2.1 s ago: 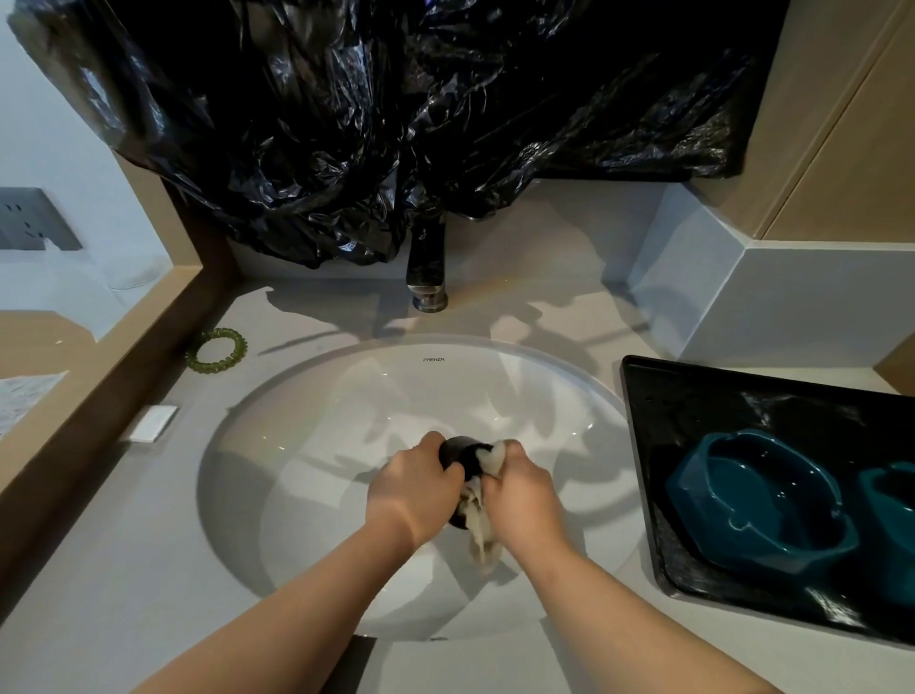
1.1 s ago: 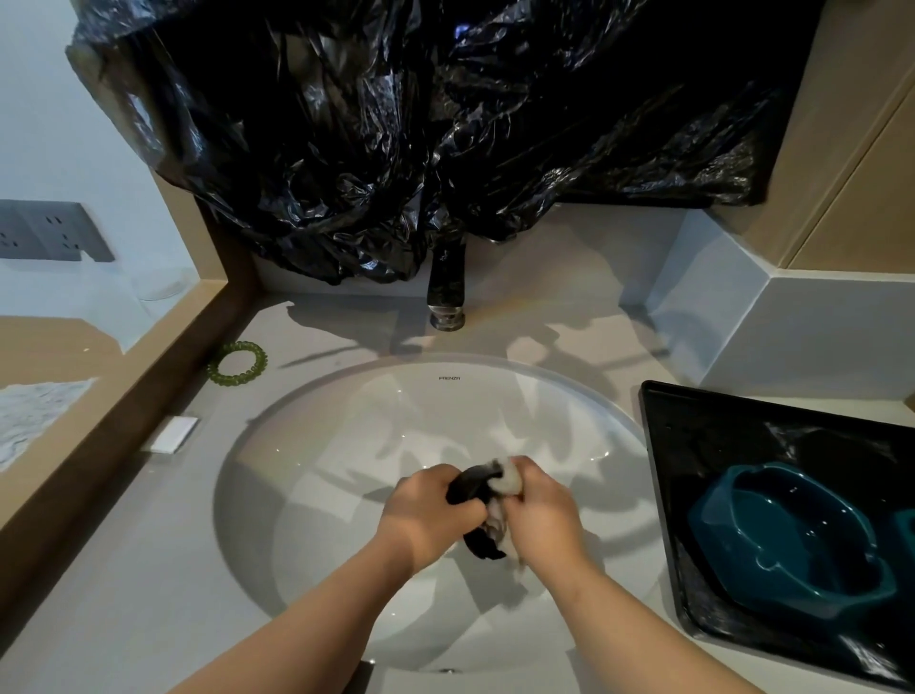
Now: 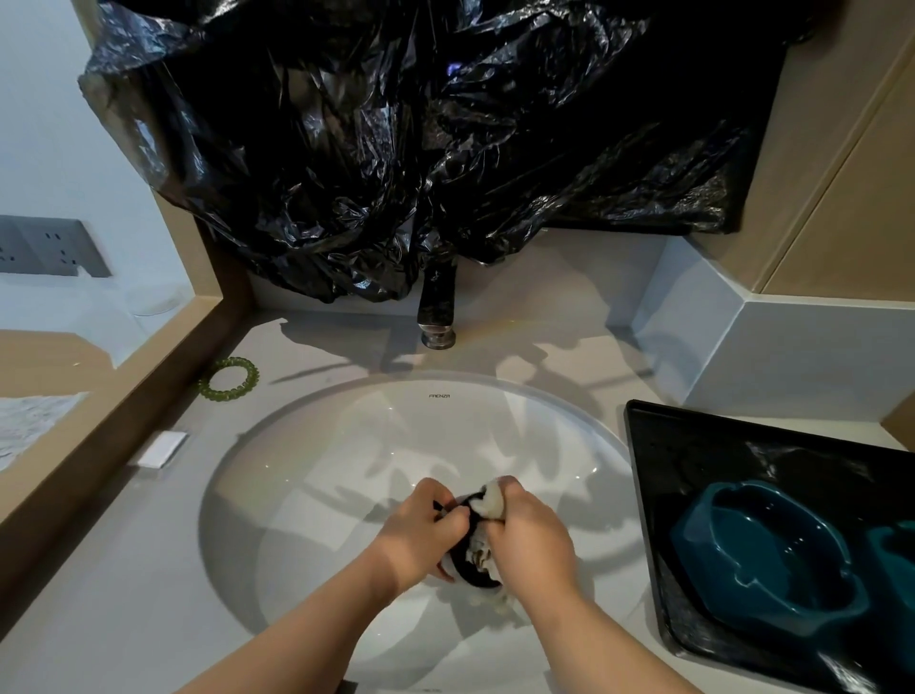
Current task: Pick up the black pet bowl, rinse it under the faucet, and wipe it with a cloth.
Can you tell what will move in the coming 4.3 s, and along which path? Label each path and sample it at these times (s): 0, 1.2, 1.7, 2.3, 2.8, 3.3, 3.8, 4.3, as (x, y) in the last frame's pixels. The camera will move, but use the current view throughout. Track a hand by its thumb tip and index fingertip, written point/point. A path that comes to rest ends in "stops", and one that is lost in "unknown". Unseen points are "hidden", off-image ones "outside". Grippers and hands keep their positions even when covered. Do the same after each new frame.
small black bowl: (469, 541) (462, 507) (435, 534) (449, 503) (437, 503) (473, 516) (468, 518) (460, 531)
cream patterned cloth: (486, 537) (485, 549) (445, 499) (446, 517) (475, 503) (502, 501) (495, 522) (498, 579)
left hand: (464, 506)/(459, 503) (448, 478)/(444, 473) (427, 469)/(418, 489) (441, 474)/(439, 479) (437, 472)/(450, 469) (472, 487)/(482, 473) (465, 480)/(481, 477) (462, 486)/(481, 478)
right hand: (491, 509)/(483, 501) (494, 504)/(500, 500) (443, 515)/(432, 490) (437, 541)/(440, 519) (474, 501)/(469, 493) (489, 490)/(479, 496) (479, 501)/(470, 492) (477, 533)/(454, 526)

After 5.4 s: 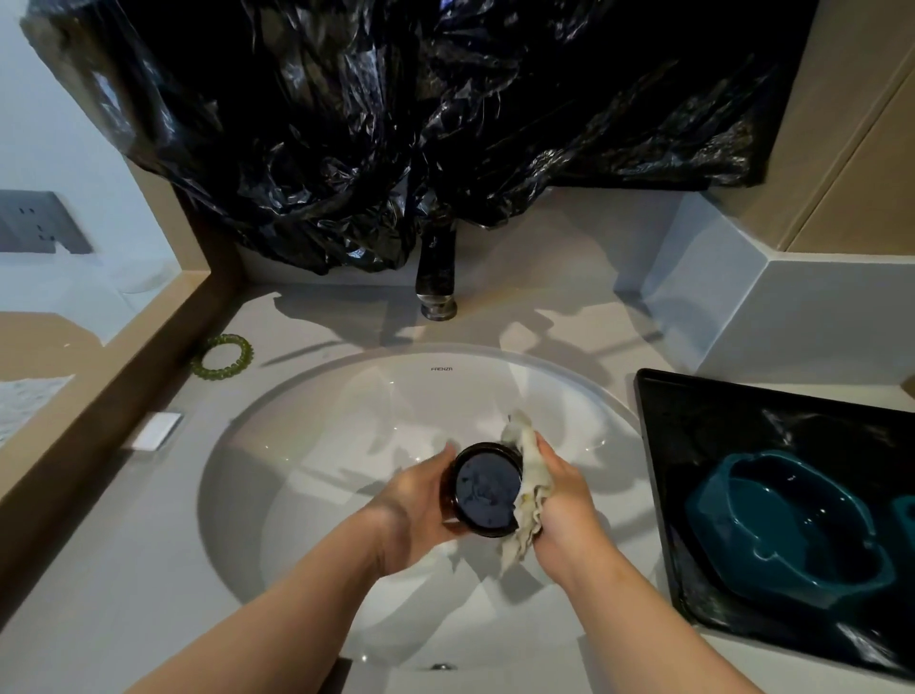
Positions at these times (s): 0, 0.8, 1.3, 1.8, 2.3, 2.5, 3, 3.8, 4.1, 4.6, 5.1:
small black bowl: (483, 489) (458, 480) (450, 501) (450, 487) (450, 472) (450, 501) (439, 509) (469, 492) (431, 481) (448, 482) (466, 460)
cream patterned cloth: (526, 491) (493, 458) (459, 476) (434, 472) (470, 473) (445, 446) (487, 426) (492, 495) (471, 434) (486, 428) (481, 536)
left hand: (450, 444)/(484, 465) (444, 448)/(462, 457) (447, 462)/(474, 470) (443, 445)/(476, 443) (443, 446)/(478, 444) (449, 462)/(480, 474) (443, 446)/(480, 445) (452, 454)/(481, 464) (438, 437)/(467, 436) (444, 442)/(477, 441) (440, 432)/(473, 436)
right hand: (515, 415)/(495, 447) (504, 438)/(483, 440) (462, 459)/(452, 416) (437, 480)/(416, 433) (461, 447)/(449, 417) (455, 429)/(425, 420) (432, 447)/(417, 412) (482, 437)/(465, 418) (435, 463)/(418, 418) (454, 443)/(437, 416) (493, 434)/(461, 431)

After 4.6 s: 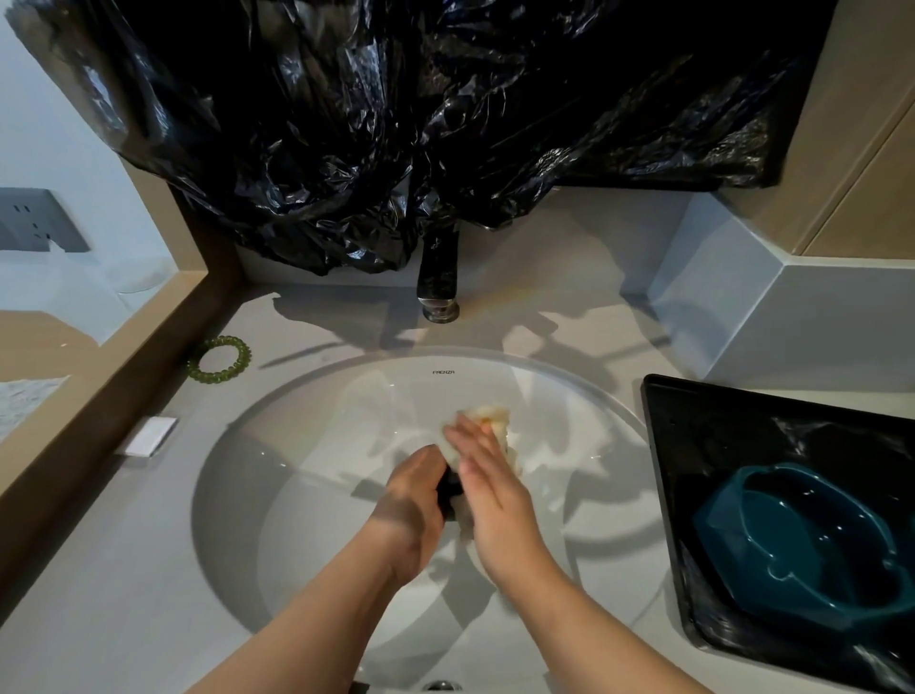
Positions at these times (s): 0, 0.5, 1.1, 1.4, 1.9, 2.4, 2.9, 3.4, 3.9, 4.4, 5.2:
small black bowl: (449, 491) (468, 469) (445, 440) (482, 429) (484, 403) (502, 396) (499, 398) (517, 386) (507, 319) (513, 319) (523, 319)
cream patterned cloth: (489, 436) (483, 548) (473, 370) (496, 513) (503, 467) (527, 435) (528, 462) (537, 445) (529, 330) (516, 426) (503, 410)
left hand: (445, 449)/(479, 449) (441, 439)/(475, 444) (440, 395)/(465, 421) (469, 389)/(492, 423) (465, 364)/(508, 377) (510, 356)/(519, 379) (503, 337)/(537, 352) (506, 325)/(536, 347) (511, 281)/(523, 315) (510, 311)/(539, 325) (502, 297)/(545, 305)
right hand: (456, 451)/(438, 424) (496, 442)/(463, 438) (449, 420)/(424, 372) (497, 377)/(474, 359) (518, 380)/(521, 353) (513, 338)/(498, 340) (530, 337)/(505, 329) (529, 317)/(513, 314) (508, 323)/(547, 264) (501, 294)/(486, 280) (532, 329)/(559, 265)

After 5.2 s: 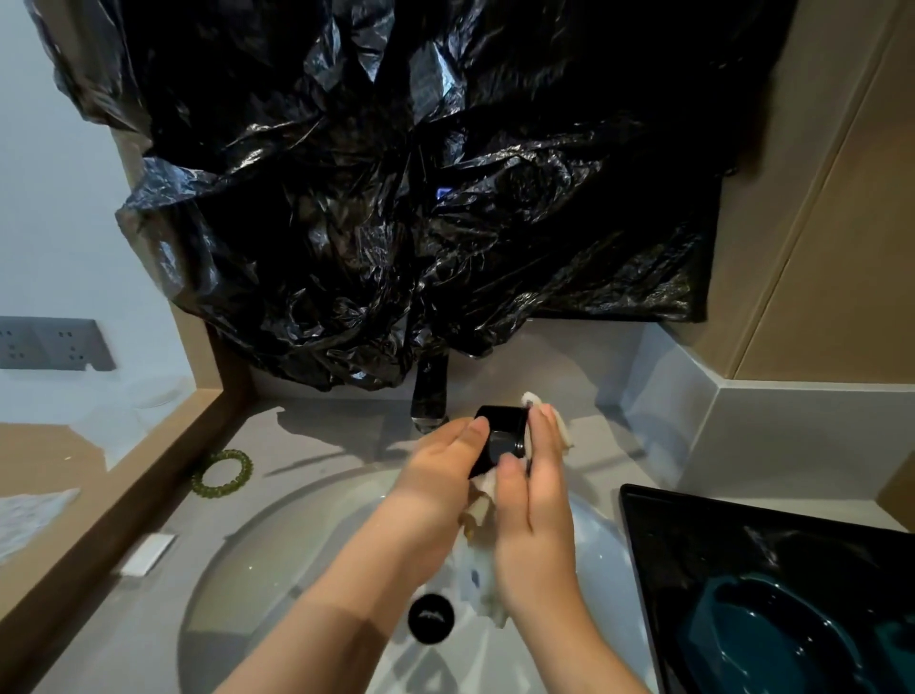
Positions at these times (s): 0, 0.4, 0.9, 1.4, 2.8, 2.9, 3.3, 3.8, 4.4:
small black bowl: (500, 438) (494, 451) (491, 503) (466, 491) (487, 516) (490, 492) (482, 522) (490, 513) (493, 502)
cream patterned cloth: (483, 522) (512, 522) (516, 555) (486, 565) (519, 565) (512, 549) (515, 573) (519, 566) (522, 562)
left hand: (482, 419)/(518, 426) (460, 420)/(506, 422) (499, 444)/(506, 447) (487, 460)/(492, 464) (503, 560)/(514, 471) (504, 471)/(502, 447) (503, 554)/(509, 470) (500, 564)/(511, 476) (511, 474)/(503, 456)
right hand: (506, 450)/(525, 397) (530, 433)/(486, 433) (520, 442)/(514, 458) (496, 443)/(467, 470) (504, 449)/(475, 480) (514, 433)/(484, 475) (504, 451)/(475, 483) (514, 448)/(484, 481) (512, 442)/(488, 489)

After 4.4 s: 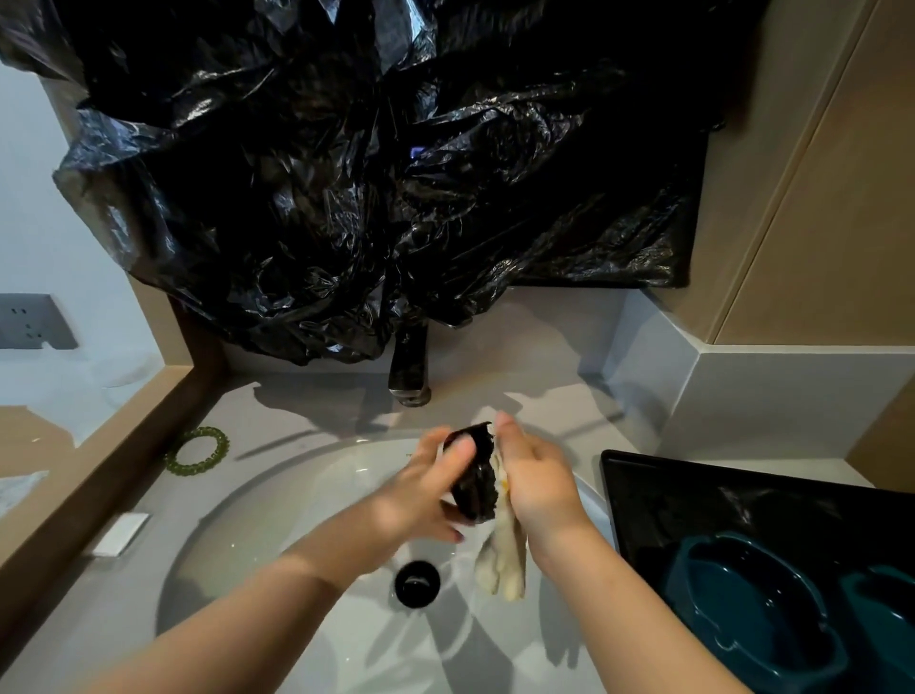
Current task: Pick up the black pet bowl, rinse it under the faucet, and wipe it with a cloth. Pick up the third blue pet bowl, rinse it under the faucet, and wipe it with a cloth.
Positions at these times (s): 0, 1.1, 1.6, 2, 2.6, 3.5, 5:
small black bowl: (473, 472) (610, 437) (663, 490) (665, 489) (656, 484) stops
cream patterned cloth: (502, 529) (736, 471) (819, 552) (826, 581) (811, 620) (506, 523) (465, 593)
blue faceted bowl: (753, 612) (753, 612) (753, 612) (753, 612) (746, 629) (409, 504) (413, 565)
left hand: (490, 444)/(483, 426) (646, 477)/(587, 431) (677, 524)/(650, 475) (661, 500)/(660, 469) (688, 580)/(673, 545) (400, 484)/(396, 434) (409, 541)/(387, 523)
right hand: (492, 412)/(468, 459) (784, 356)/(789, 429) (863, 447)/(871, 515) (863, 477)/(837, 536) (815, 559)/(825, 585) (553, 464)/(521, 478) (478, 534)/(478, 535)

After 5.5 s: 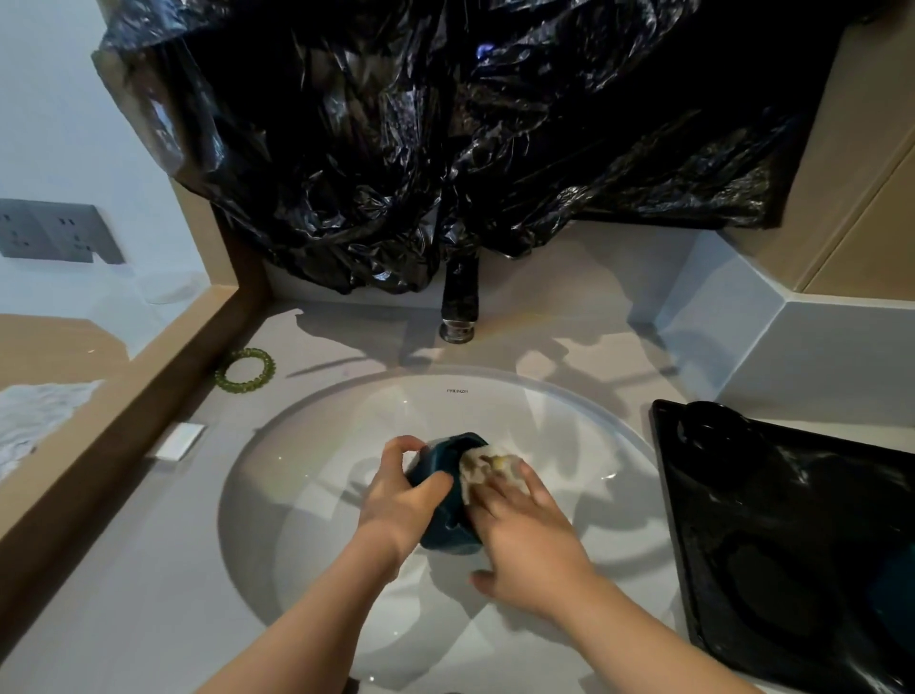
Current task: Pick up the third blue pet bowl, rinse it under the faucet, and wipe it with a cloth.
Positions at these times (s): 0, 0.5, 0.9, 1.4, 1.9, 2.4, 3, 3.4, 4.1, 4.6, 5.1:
cream patterned cloth: (489, 474) (474, 534) (459, 572) (471, 572) (489, 519) (497, 510) (491, 549) (498, 530) (480, 593) (497, 532) (504, 519)
blue faceted bowl: (452, 492) (465, 505) (468, 501) (460, 494) (475, 482) (473, 525) (474, 520) (477, 518) (476, 510) (483, 490) (472, 505)
left hand: (451, 469)/(437, 447) (449, 476)/(444, 455) (452, 469)/(454, 454) (458, 452)/(460, 434) (476, 473)/(440, 436) (457, 485)/(447, 494) (461, 484)/(448, 491) (466, 482)/(451, 483) (463, 483)/(451, 482) (471, 472)/(447, 446) (459, 471)/(462, 451)
right hand: (467, 555)/(462, 488) (465, 568)/(445, 528) (436, 547)/(437, 509) (443, 545)/(442, 498) (457, 539)/(462, 510) (522, 608)/(494, 584) (500, 569)/(475, 565) (505, 602)/(502, 568) (474, 562)/(460, 557) (488, 572)/(490, 546) (542, 586)/(520, 575)

